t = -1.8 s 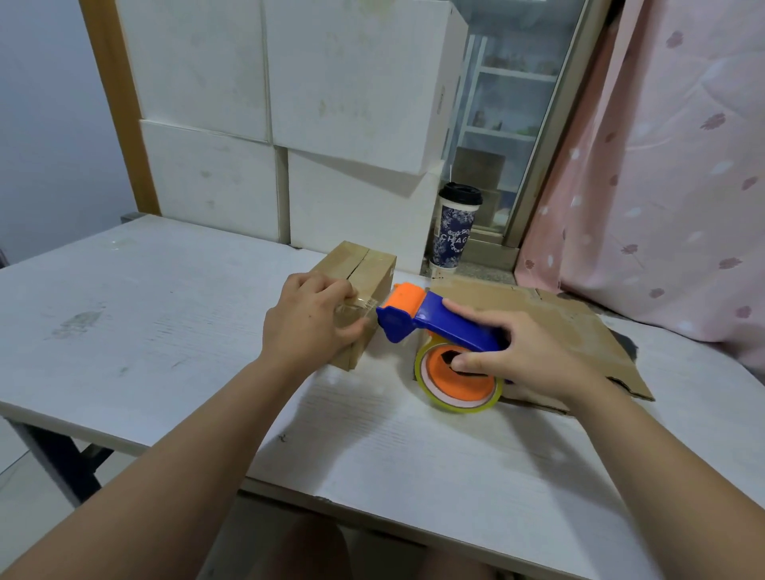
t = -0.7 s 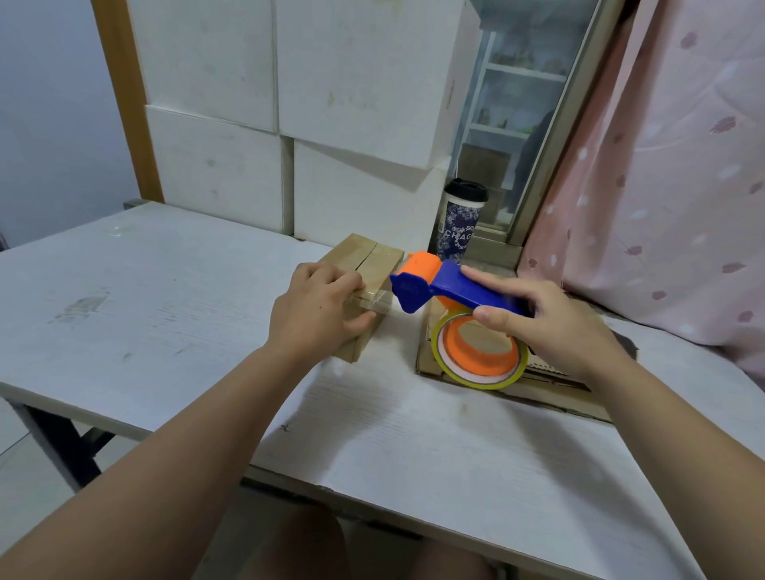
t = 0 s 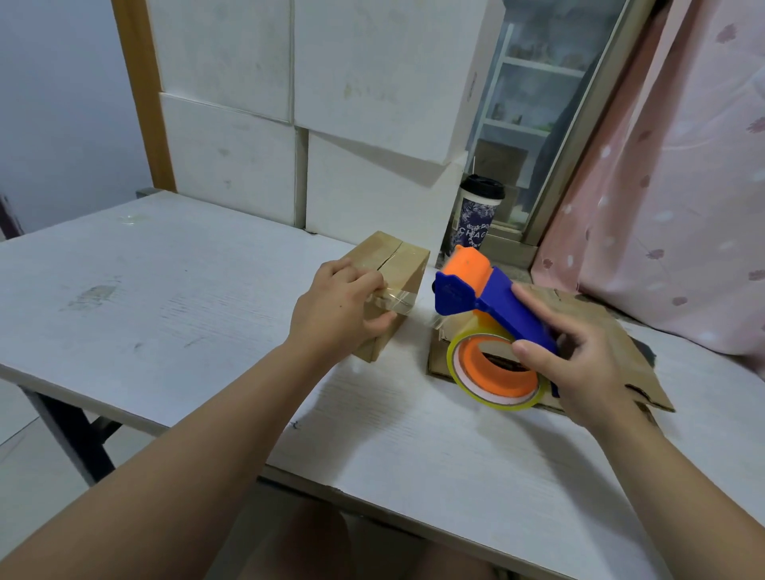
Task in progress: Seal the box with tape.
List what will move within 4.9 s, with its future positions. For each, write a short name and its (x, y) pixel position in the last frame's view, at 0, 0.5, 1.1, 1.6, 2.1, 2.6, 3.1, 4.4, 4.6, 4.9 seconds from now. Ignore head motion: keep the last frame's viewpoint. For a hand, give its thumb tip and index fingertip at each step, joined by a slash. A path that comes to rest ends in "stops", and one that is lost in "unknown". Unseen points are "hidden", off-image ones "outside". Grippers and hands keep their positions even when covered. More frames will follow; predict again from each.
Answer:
blue and orange tape dispenser: (490, 332) (491, 343) (476, 350) (474, 323) (470, 339) (477, 381) (495, 417) (476, 425) stops
left hand: (394, 310)/(380, 283) (395, 309)/(380, 284) (390, 309)/(379, 279) (402, 329)/(406, 281) (403, 340)/(409, 297) (397, 322)/(405, 287) (382, 312)/(408, 282) (354, 296)/(367, 258) (345, 306)/(365, 264) (331, 291)/(355, 267)
right hand: (506, 351)/(513, 286) (502, 365)/(511, 302) (467, 337)/(450, 297) (447, 284)/(438, 279) (461, 306)/(469, 326) (487, 349)/(473, 387) (490, 370)/(485, 411) (421, 310)/(418, 279) (438, 290)/(406, 257) (421, 295)/(408, 278)

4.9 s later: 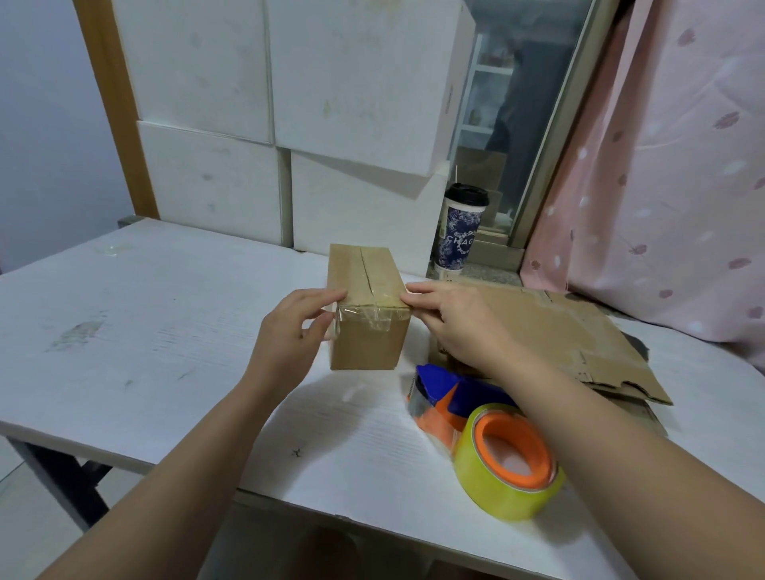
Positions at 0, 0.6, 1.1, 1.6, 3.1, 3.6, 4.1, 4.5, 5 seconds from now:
small cardboard box: (367, 307) (370, 308) (369, 307) (368, 308) (369, 308) (371, 308) (372, 304) (312, 272) (323, 254)
left hand: (325, 311)/(347, 286) (344, 314)/(350, 300) (348, 320)/(346, 301) (349, 318)/(348, 302) (357, 309)/(365, 302) (365, 322)/(363, 297) (363, 318)/(364, 312) (351, 270)/(255, 239) (307, 292)/(288, 248)
right hand: (415, 309)/(401, 292) (410, 308)/(401, 289) (409, 316)/(401, 291) (388, 314)/(402, 299) (395, 309)/(399, 297) (393, 313)/(399, 297) (411, 288)/(406, 276) (341, 321)/(341, 267) (357, 285)/(378, 236)

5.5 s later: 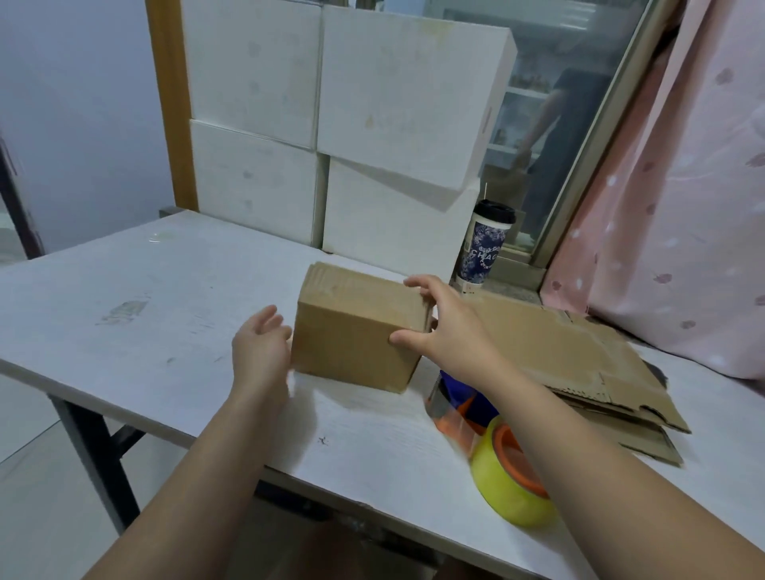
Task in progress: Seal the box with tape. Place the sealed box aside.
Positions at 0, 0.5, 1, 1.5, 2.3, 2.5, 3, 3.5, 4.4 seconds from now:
small cardboard box: (361, 329) (361, 331) (368, 329) (370, 329) (355, 270) (344, 253) (335, 236) (346, 224) (346, 224)
left hand: (287, 327)/(280, 309) (318, 273)/(327, 292) (345, 283)/(323, 306) (346, 299)/(355, 320) (338, 289)/(310, 259) (331, 275)/(294, 251) (334, 267)/(318, 257) (409, 276)/(421, 257) (508, 334)/(491, 333)
right hand: (387, 332)/(400, 278) (400, 279)/(417, 326) (405, 298)/(378, 305) (391, 299)/(392, 314) (392, 286)/(414, 228) (376, 267)/(396, 218) (364, 255)/(393, 202) (425, 268)/(416, 249) (582, 367)/(638, 378)

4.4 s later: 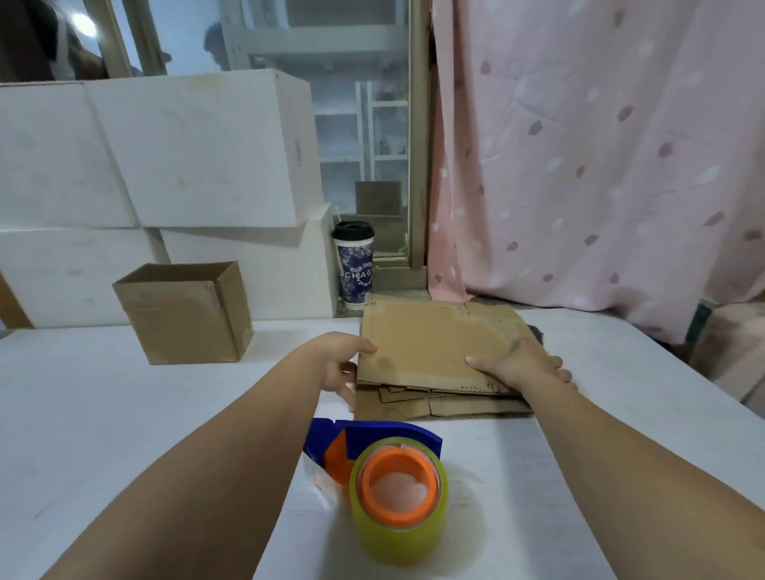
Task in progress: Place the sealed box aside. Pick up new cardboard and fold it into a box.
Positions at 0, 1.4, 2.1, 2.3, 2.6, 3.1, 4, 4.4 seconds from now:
larger cardboard box: (447, 344) (175, 350) (171, 364) (171, 364) (176, 368) (171, 379) (165, 296) (110, 320)
left hand: (378, 353)/(369, 355) outside/(25, 339) (5, 311)/(50, 335) (11, 322)/(62, 351) (45, 326)/(5, 300) (34, 335)/(34, 291) (5, 366)/(111, 352) (20, 412)/(47, 396)
right hand: (457, 358)/(512, 347) (253, 273)/(222, 283) (253, 270)/(223, 289) (251, 256)/(216, 298) (228, 300)/(239, 271) (233, 307)/(212, 275) (91, 338)/(38, 328) (59, 341)/(159, 266)

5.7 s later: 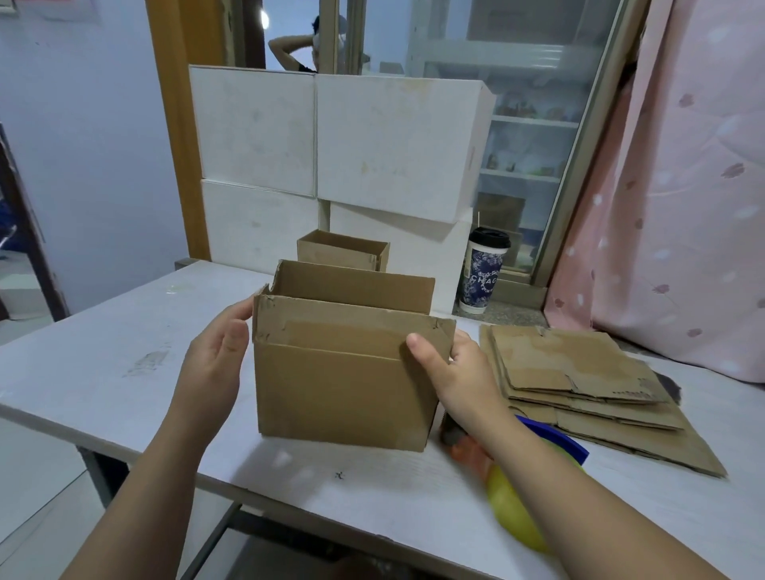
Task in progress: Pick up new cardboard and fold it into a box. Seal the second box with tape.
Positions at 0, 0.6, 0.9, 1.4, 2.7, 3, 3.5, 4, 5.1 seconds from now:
blue and orange tape dispenser: (512, 476) (512, 476) (512, 476) (512, 476) (543, 404) (528, 361) (520, 275) (474, 296) (422, 289)
larger cardboard box: (350, 361) (343, 363) (344, 364) (341, 365) (337, 365) (342, 365) (409, 389) stops
left hand: (238, 309)/(273, 286) (269, 313)/(285, 332) (272, 314)/(262, 290) (375, 315)/(370, 298) (363, 325)/(363, 319) (368, 320)/(373, 309) (426, 325)/(425, 285) (422, 268)/(399, 266) (326, 305)/(336, 318)
right hand: (402, 331)/(402, 338) (408, 325)/(401, 331) (405, 332)/(422, 274) (402, 328)/(398, 314) (534, 422)/(508, 406) (548, 324)/(507, 349) (552, 244)/(529, 245) (480, 268)/(472, 235) (432, 273)/(437, 227)

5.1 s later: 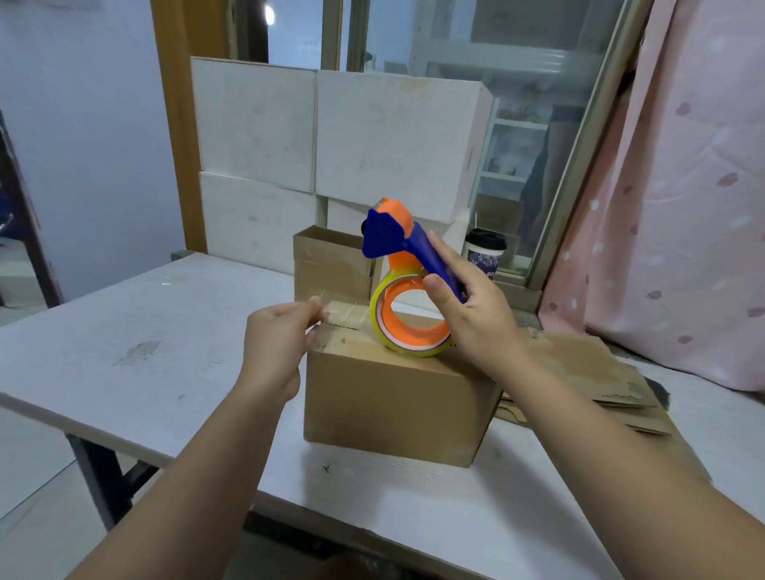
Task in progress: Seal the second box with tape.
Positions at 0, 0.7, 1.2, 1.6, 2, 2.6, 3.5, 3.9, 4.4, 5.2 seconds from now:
blue and orange tape dispenser: (409, 285) (384, 286) (388, 290) (389, 288) (389, 288) (422, 297) (458, 301) (485, 311) (581, 351) (540, 379)
larger cardboard box: (403, 385) (403, 385) (402, 391) (401, 389) (402, 390) (406, 393) (413, 393) (415, 395) (415, 392) (401, 390)
left hand: (318, 300)/(327, 313) (308, 313)/(315, 336) (332, 330)/(349, 343) (329, 313)/(323, 293) (370, 326)/(343, 295) (351, 327)/(355, 302) (356, 335)/(364, 306) (352, 330)/(363, 304) (351, 329)/(363, 308) (463, 357)/(413, 329)
right hand: (422, 271)/(429, 226) (394, 268)/(390, 223) (398, 267)/(394, 227) (396, 264)/(396, 227) (401, 266)/(396, 227) (416, 278)/(404, 236) (466, 284)/(458, 237) (482, 295)/(471, 244) (578, 330)/(558, 278) (536, 369)/(544, 321)

